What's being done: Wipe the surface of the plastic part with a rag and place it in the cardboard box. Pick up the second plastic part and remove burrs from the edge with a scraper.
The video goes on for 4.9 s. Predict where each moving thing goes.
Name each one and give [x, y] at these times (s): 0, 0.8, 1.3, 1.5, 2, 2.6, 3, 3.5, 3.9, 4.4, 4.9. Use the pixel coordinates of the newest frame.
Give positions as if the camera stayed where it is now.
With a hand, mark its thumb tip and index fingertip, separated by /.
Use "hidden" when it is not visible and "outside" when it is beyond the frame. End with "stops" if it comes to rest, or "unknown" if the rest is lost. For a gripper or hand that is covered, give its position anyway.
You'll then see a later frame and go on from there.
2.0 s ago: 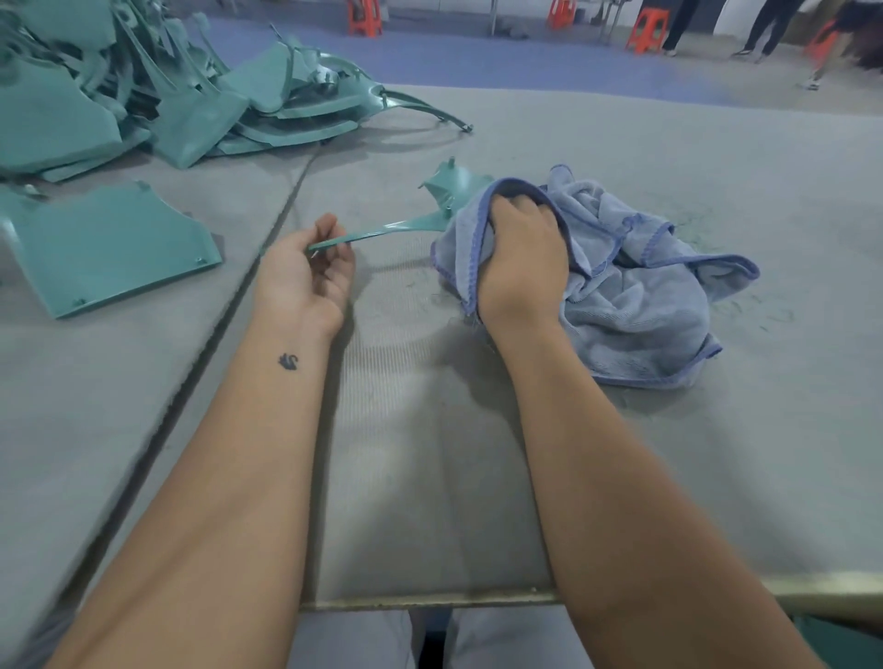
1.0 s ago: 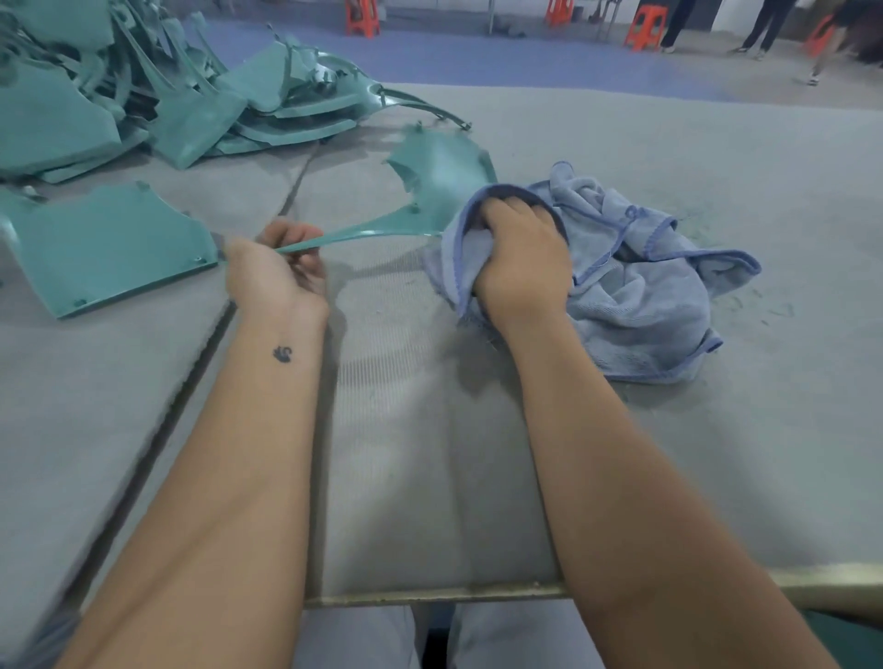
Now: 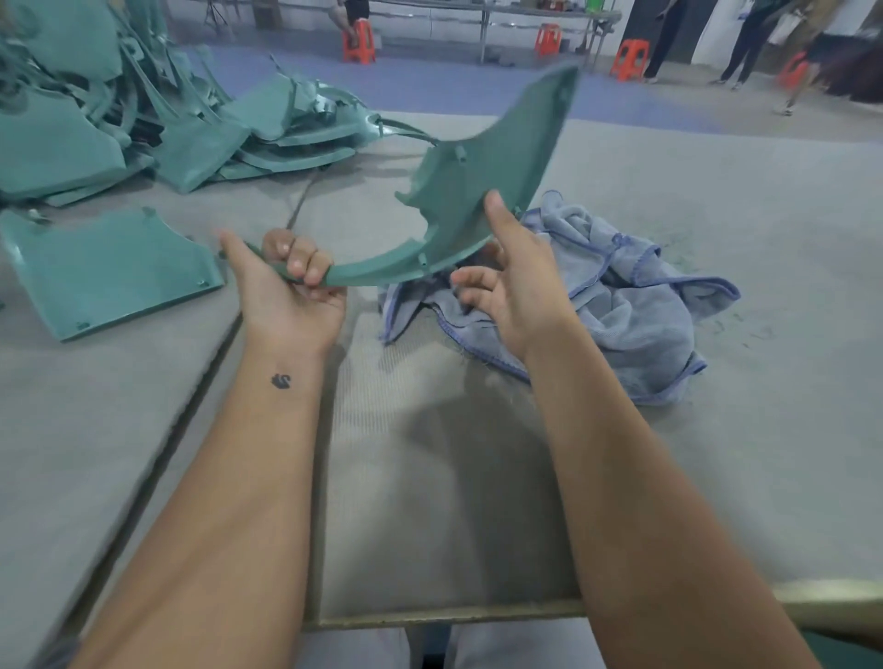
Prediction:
green plastic part: [483, 179] [448, 262] [448, 239] [551, 240] hidden outside outside hidden hidden hidden hidden
blue rag: [614, 303] [614, 303] [614, 303] [614, 303] [614, 303] [614, 303] [614, 303] [614, 303] [614, 303] [614, 303] [573, 307]
left hand: [227, 231]/[283, 250] [374, 227]/[391, 241] [340, 228]/[355, 230] [399, 218]/[415, 228] outside outside outside [739, 310]/[813, 324] [338, 262]/[367, 256] [260, 251]/[276, 243] [239, 279]/[235, 253]
right hand: [479, 199]/[463, 222] [494, 242]/[467, 216] [466, 260]/[474, 241] [558, 257]/[577, 244] outside outside outside [732, 319]/[713, 284] [392, 282]/[380, 268] [432, 263]/[424, 256] [427, 295]/[428, 299]

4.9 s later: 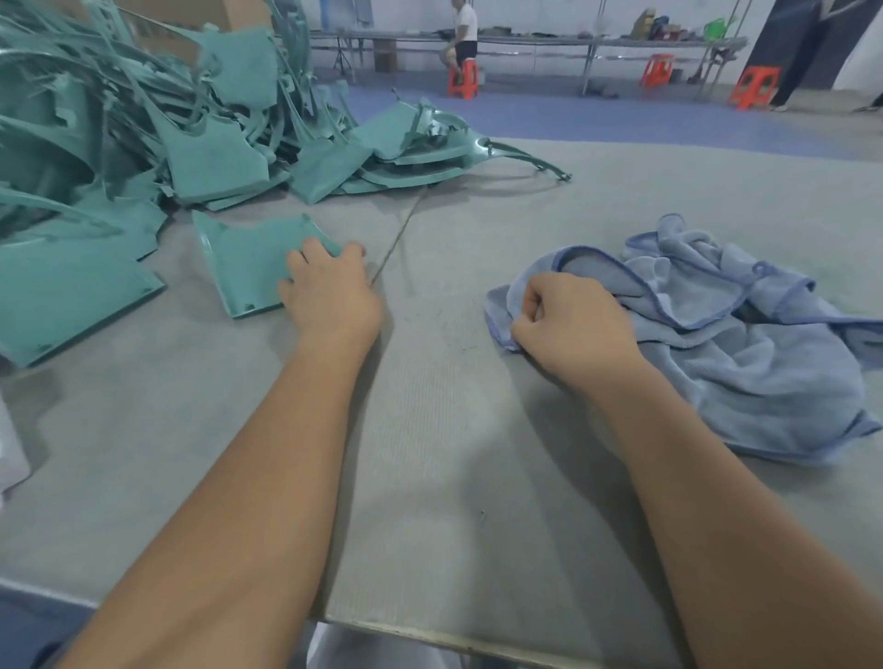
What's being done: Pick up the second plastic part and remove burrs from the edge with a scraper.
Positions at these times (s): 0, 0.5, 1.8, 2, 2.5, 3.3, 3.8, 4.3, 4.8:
blue rag: [711, 338] [741, 339] outside outside outside [873, 358] stops
green plastic part: [259, 262] [322, 254] [454, 259] [465, 262] [463, 269] [436, 264] [462, 278] [604, 235] [510, 288]
yellow-handled scraper: hidden hidden hidden [873, 376] [873, 376] [571, 257] [595, 268] [695, 234] [590, 267]
left hand: [354, 281]/[352, 258] [378, 228]/[396, 220] [529, 295]/[524, 296] [548, 309]/[548, 309] [545, 309]/[549, 312] [537, 291]/[551, 281] [384, 269]/[361, 230] [478, 219]/[507, 186] [417, 281]/[405, 248]
right hand: [533, 312]/[533, 316] [559, 282]/[546, 282] outside outside outside [583, 268]/[584, 286] [604, 281]/[597, 283] [670, 240]/[660, 251] [577, 280]/[576, 288]

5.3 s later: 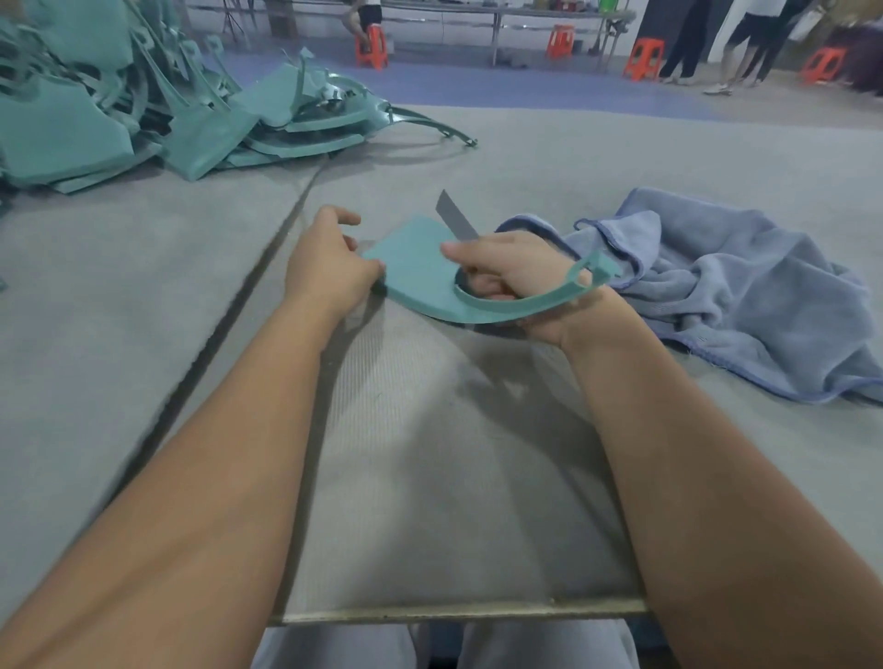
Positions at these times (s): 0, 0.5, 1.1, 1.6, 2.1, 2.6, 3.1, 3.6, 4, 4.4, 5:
green plastic part: [418, 268] [426, 266] [316, 82] [457, 237] [422, 240] [408, 225] [400, 211] [388, 193] [397, 194] [400, 195] [415, 164]
yellow-handled scraper: [461, 228] [472, 248] [552, 191] [543, 195] [546, 197] [475, 220] [496, 224] [496, 215] [487, 219] [467, 230] [465, 250]
left hand: [383, 261]/[357, 220] [416, 262]/[393, 215] [311, 139]/[282, 104] [386, 268]/[411, 200] [374, 230]/[382, 215] [365, 221]/[374, 209] [386, 235]/[378, 203] [373, 223]/[365, 195] [378, 225]/[374, 198] [381, 224]/[381, 198] [381, 207]/[399, 193]
right hand: [442, 253]/[484, 267] [445, 296]/[477, 283] [536, 185]/[500, 199] [504, 219]/[522, 238] [537, 214]/[509, 239] [480, 230]/[464, 264] [502, 223]/[488, 252] [499, 227]/[492, 257] [493, 231]/[489, 260] [473, 246]/[475, 275] [460, 231]/[450, 267]

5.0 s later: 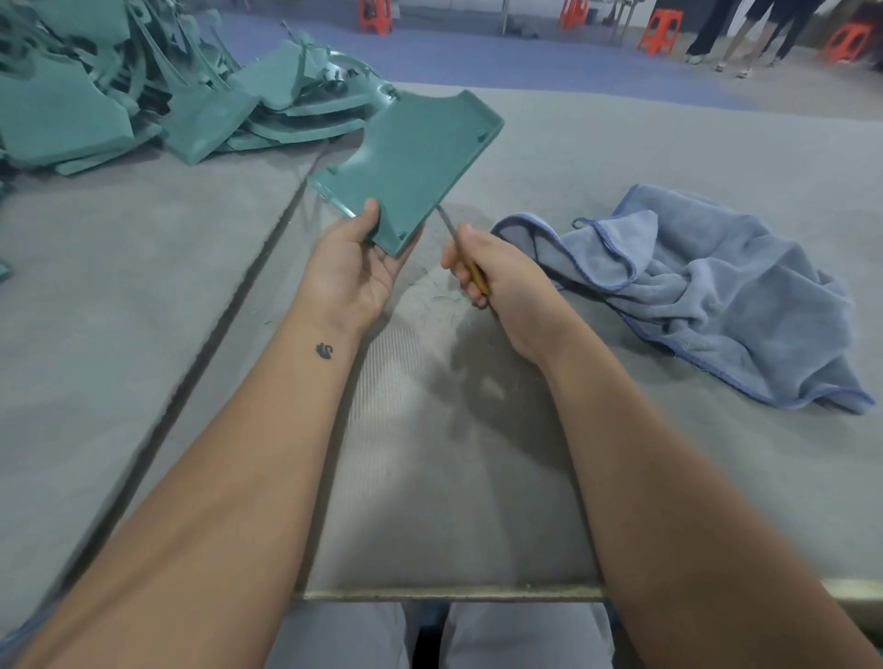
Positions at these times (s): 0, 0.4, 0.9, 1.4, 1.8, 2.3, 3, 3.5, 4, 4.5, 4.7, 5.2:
green plastic part: [414, 163] [427, 168] [426, 171] [422, 176] [420, 183] [422, 184] [429, 197] [400, 179] [386, 186] [409, 199] [404, 198] [400, 194]
yellow-handled scraper: [461, 251] [414, 260] [420, 263] [428, 236] [474, 204] [488, 199] [555, 203] [537, 209] [506, 214] [502, 214] [494, 218] [506, 209]
left hand: [380, 205]/[397, 191] [392, 213]/[414, 204] [391, 220]/[414, 211] [389, 224]/[407, 210] [388, 223]/[401, 207] [390, 227]/[401, 215] [397, 226]/[403, 203] [383, 223]/[375, 188] [387, 210]/[372, 193] [405, 228]/[391, 197] [402, 229]/[388, 199] [395, 225]/[384, 198]
right hand: [457, 231]/[446, 267] [430, 265]/[436, 281] [436, 261]/[437, 276] [454, 240]/[454, 253] [482, 213]/[480, 229] [488, 222]/[485, 222] [549, 195]/[546, 214] [512, 214]/[512, 239] [516, 206]/[497, 240] [516, 211]/[511, 254] [509, 219]/[508, 261] [520, 207]/[514, 246]

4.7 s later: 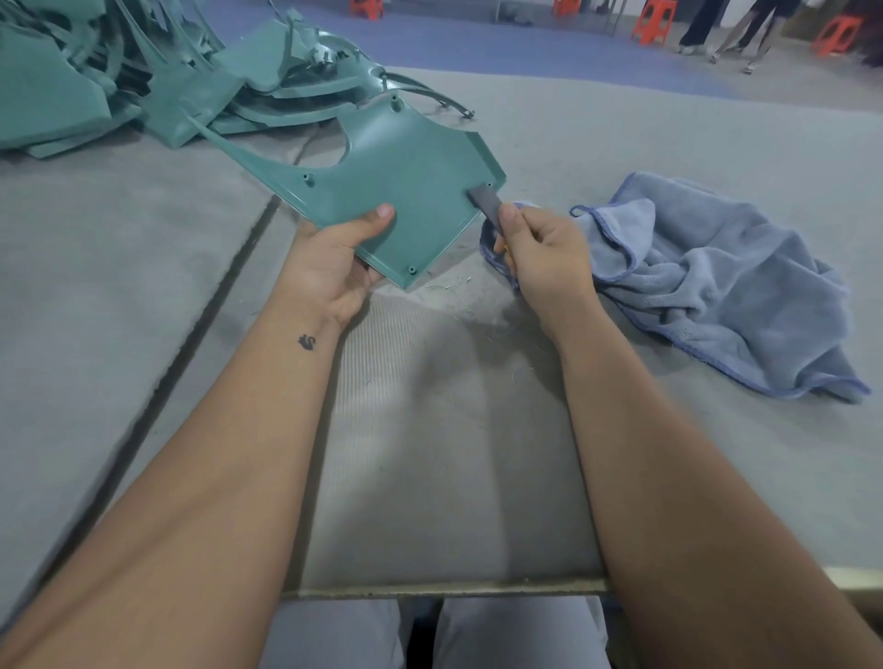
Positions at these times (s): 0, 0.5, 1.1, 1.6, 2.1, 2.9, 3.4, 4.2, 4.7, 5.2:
green plastic part: [397, 185] [393, 180] [386, 178] [373, 175] [423, 232] [424, 335] [319, 165] [417, 155] [425, 162] [410, 166]
yellow-handled scraper: [490, 207] [503, 197] [480, 206] [444, 239] [548, 173] [503, 214] [503, 211] [504, 207] [503, 200] [481, 168]
left hand: [395, 217]/[380, 187] [388, 214]/[377, 185] [381, 209]/[372, 184] [366, 201]/[358, 182] [393, 206]/[390, 190] [389, 286]/[434, 248] [245, 175]/[285, 143] [459, 249]/[473, 269] [449, 215]/[460, 236] [393, 205]/[412, 234]
right hand: [505, 208]/[504, 250] [517, 195]/[510, 236] [491, 215]/[488, 247] [456, 241]/[467, 276] [530, 189]/[530, 211] [493, 226]/[481, 207] [477, 210]/[499, 223] [475, 223]/[498, 251] [471, 205]/[478, 252] [487, 177]/[460, 206]

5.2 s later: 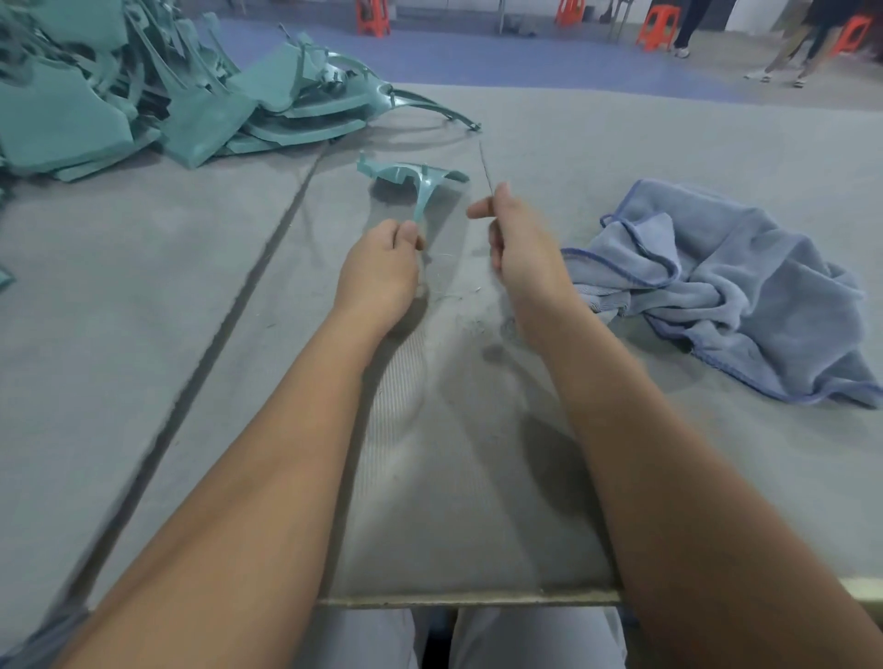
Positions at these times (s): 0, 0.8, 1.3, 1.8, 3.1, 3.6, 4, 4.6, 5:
green plastic part: [418, 179] [507, 181] [505, 189] [509, 189] [507, 164] [512, 170] [512, 180] [527, 194] [530, 194]
yellow-handled scraper: [488, 179] [439, 249] [444, 235] [439, 253] [455, 242] [452, 233] [480, 216] [448, 250] [457, 251]
left hand: [402, 217]/[421, 245] [447, 242]/[454, 259] [457, 228]/[457, 259] [465, 235]/[451, 274] [429, 216]/[474, 229] [462, 243]/[461, 259] [479, 249]/[446, 263] [477, 267]/[481, 258] [479, 263]/[492, 264]
right hand: [494, 188]/[468, 217] [452, 241]/[457, 274] [460, 231]/[464, 268] [456, 253]/[461, 280] [464, 227]/[471, 267] [469, 229]/[472, 267] [495, 215]/[494, 254] [458, 244]/[458, 279] [470, 260]/[482, 278]

